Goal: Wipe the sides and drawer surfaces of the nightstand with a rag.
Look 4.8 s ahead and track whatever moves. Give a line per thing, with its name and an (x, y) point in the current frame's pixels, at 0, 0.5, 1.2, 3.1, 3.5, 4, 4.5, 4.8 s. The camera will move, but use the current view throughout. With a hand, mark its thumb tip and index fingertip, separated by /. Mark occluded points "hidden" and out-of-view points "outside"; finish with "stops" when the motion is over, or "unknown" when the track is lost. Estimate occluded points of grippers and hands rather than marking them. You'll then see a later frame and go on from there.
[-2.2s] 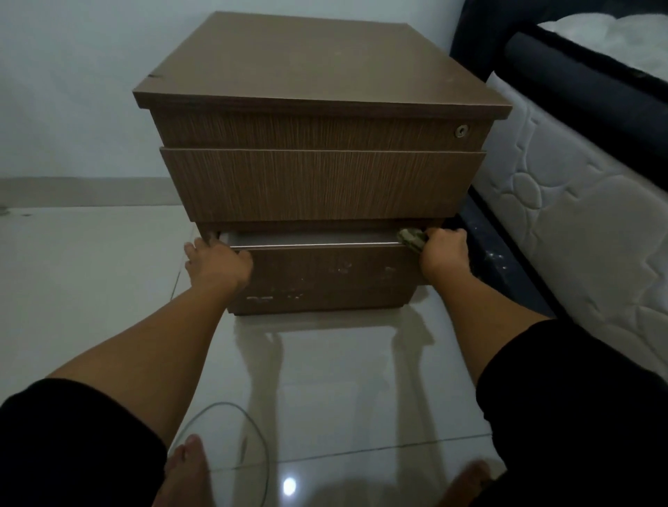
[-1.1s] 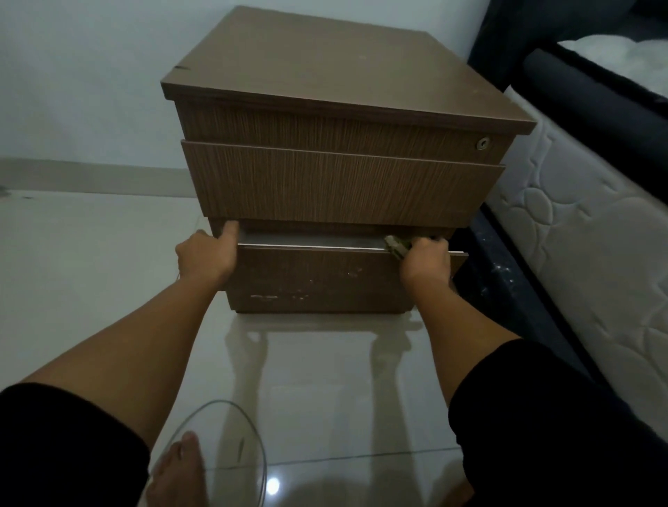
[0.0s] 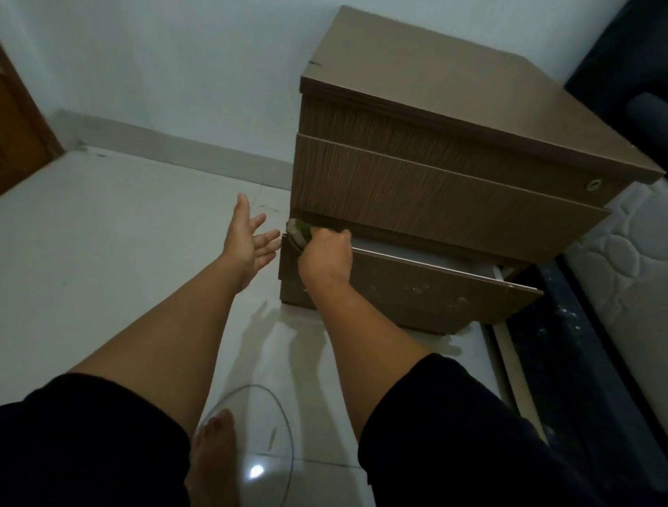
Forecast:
green checked rag: (299, 234) (269, 233) (421, 270) (502, 291) (494, 285) (472, 276) (411, 255) (368, 246)
brown wooden drawer with chipped edge: (395, 286) (395, 286) (388, 281) (394, 264) stops
left hand: (245, 194)/(269, 214) (245, 190)/(277, 212) (334, 195)/(316, 219) (348, 192)/(315, 211) (322, 191)/(290, 209) (300, 185)/(297, 208) (283, 178)/(280, 203) (272, 184)/(277, 195)
right hand: (317, 244)/(314, 238) (288, 245)/(268, 224) (451, 271)/(428, 267) (521, 277)/(519, 291) (504, 280)/(503, 271) (475, 269)/(473, 270) (416, 248)/(410, 247) (372, 242)/(367, 241)

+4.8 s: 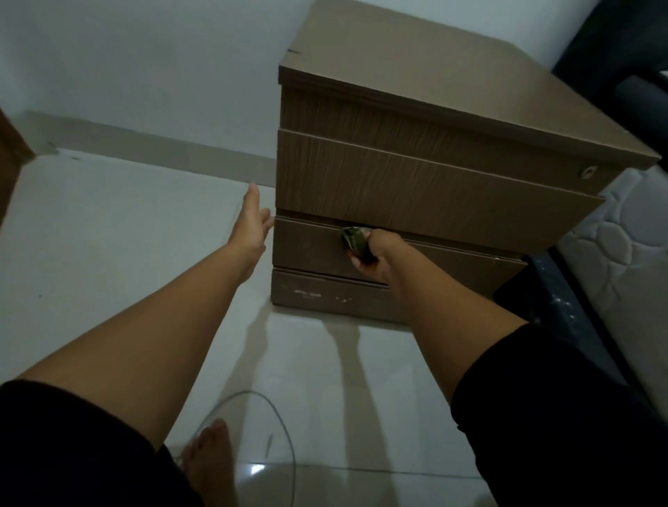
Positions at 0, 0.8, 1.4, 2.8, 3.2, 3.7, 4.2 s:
green checked rag: (358, 244) (256, 231) (333, 262) (481, 280) (451, 281) (393, 273) (324, 263)
left hand: (253, 185)/(259, 195) (220, 190)/(241, 207) (270, 180)/(270, 195) (311, 193)/(288, 221) (289, 189)/(273, 208) (270, 175)/(273, 203) (267, 181)/(271, 209)
right hand: (361, 240)/(356, 238) (259, 230)/(252, 230) (334, 259)/(327, 265) (496, 277)/(490, 275) (469, 277)/(457, 278) (409, 271)/(394, 272) (339, 263)/(323, 264)

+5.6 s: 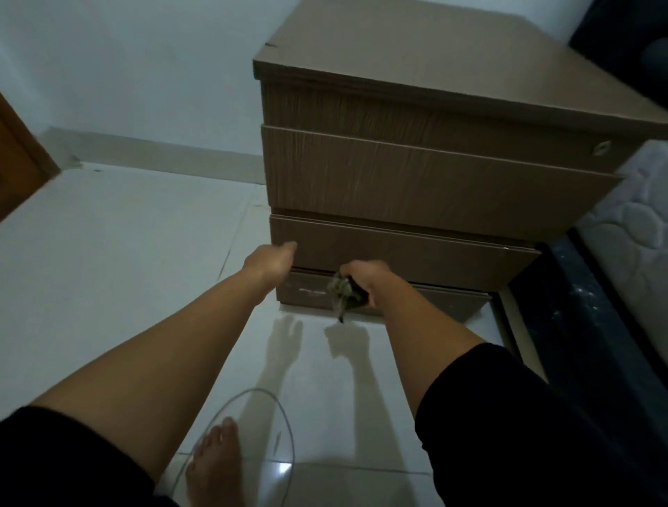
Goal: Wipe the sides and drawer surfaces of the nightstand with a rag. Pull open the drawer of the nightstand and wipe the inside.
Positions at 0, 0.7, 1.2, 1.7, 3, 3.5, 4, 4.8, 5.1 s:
green checked rag: (345, 293) (403, 332) (409, 330) (411, 354) hidden hidden (322, 293) (280, 308) (357, 329)
brown wooden drawer with white interior: (382, 299) (377, 295) (375, 304) (376, 324) stops
left hand: (289, 238)/(277, 250) (357, 289)/(342, 275) (351, 293)/(340, 277) (348, 314)/(335, 282) (367, 312)/(353, 317) (309, 290)/(290, 304) (266, 261)/(260, 279) (251, 263)/(257, 282) (301, 258)/(301, 278)
right hand: (337, 273)/(336, 284) (389, 306)/(404, 281) (396, 305)/(402, 296) (399, 326)/(404, 318) (480, 320)/(487, 317) (429, 307)/(440, 304) (327, 296)/(339, 287) (283, 295)/(278, 298) (367, 299)/(357, 313)

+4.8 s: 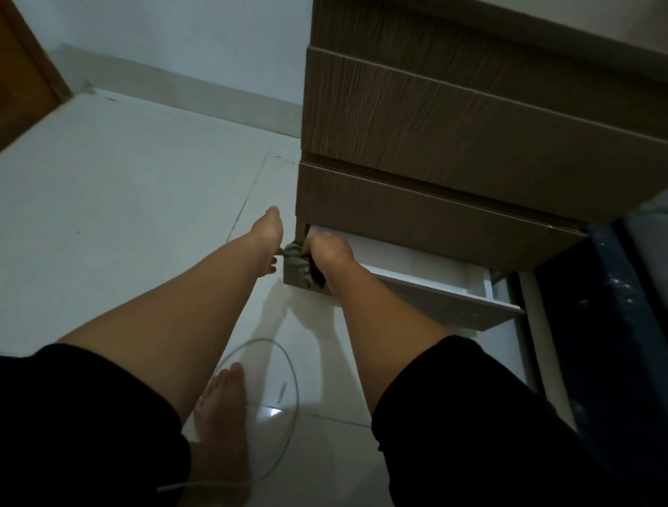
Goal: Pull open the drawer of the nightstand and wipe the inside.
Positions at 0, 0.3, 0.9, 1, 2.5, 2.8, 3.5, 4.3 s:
green checked rag: (302, 262) (379, 293) (404, 284) (400, 287) hidden hidden (437, 273) (320, 247)
brown wooden drawer with white interior: (394, 295) (394, 295) (394, 287) (394, 284) (397, 266) stops
left hand: (275, 212)/(278, 234) (330, 213)/(323, 235) (341, 213)/(334, 241) (340, 215)/(334, 241) (297, 200)/(295, 219) (305, 200)/(300, 218) (293, 194)/(289, 215) (273, 189)/(292, 216)
right hand: (306, 249)/(301, 252) (394, 264)/(381, 277) (424, 269)/(403, 270) (423, 269)/(399, 271) unknown

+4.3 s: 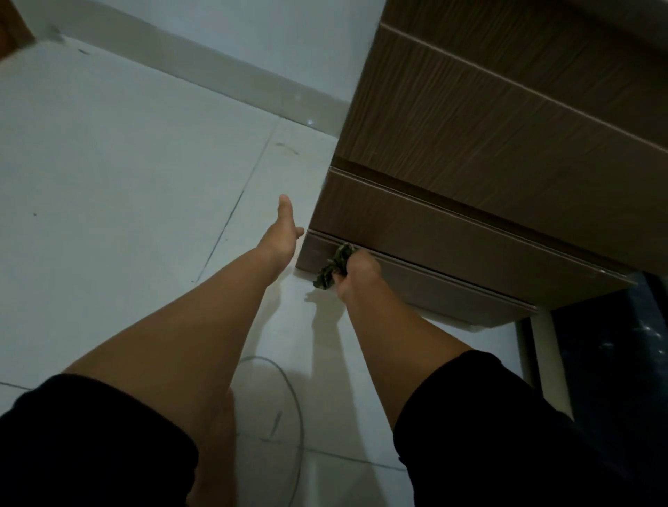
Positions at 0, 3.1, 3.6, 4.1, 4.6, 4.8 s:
green checked rag: (335, 266) (471, 311) (428, 300) (386, 289) (351, 278) (340, 274)
left hand: (287, 195)/(302, 224) (391, 242)/(373, 256) unknown
right hand: (361, 261)/(342, 260) (492, 313)/(482, 304) unknown

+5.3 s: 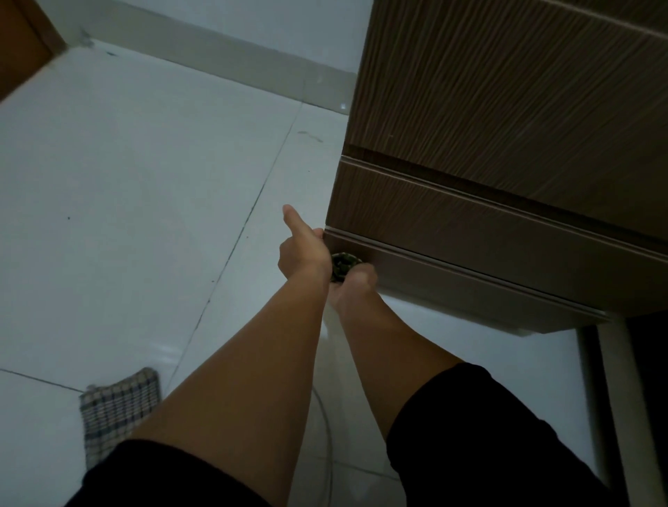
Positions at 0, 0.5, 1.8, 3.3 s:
green checked rag: (343, 267) (332, 252) (570, 251) outside
left hand: (286, 209)/(329, 226) (290, 203)/(326, 227) (614, 169)/(538, 193) outside
right hand: (355, 268)/(341, 256) (325, 249)/(311, 248) (589, 282)/(560, 246) unknown

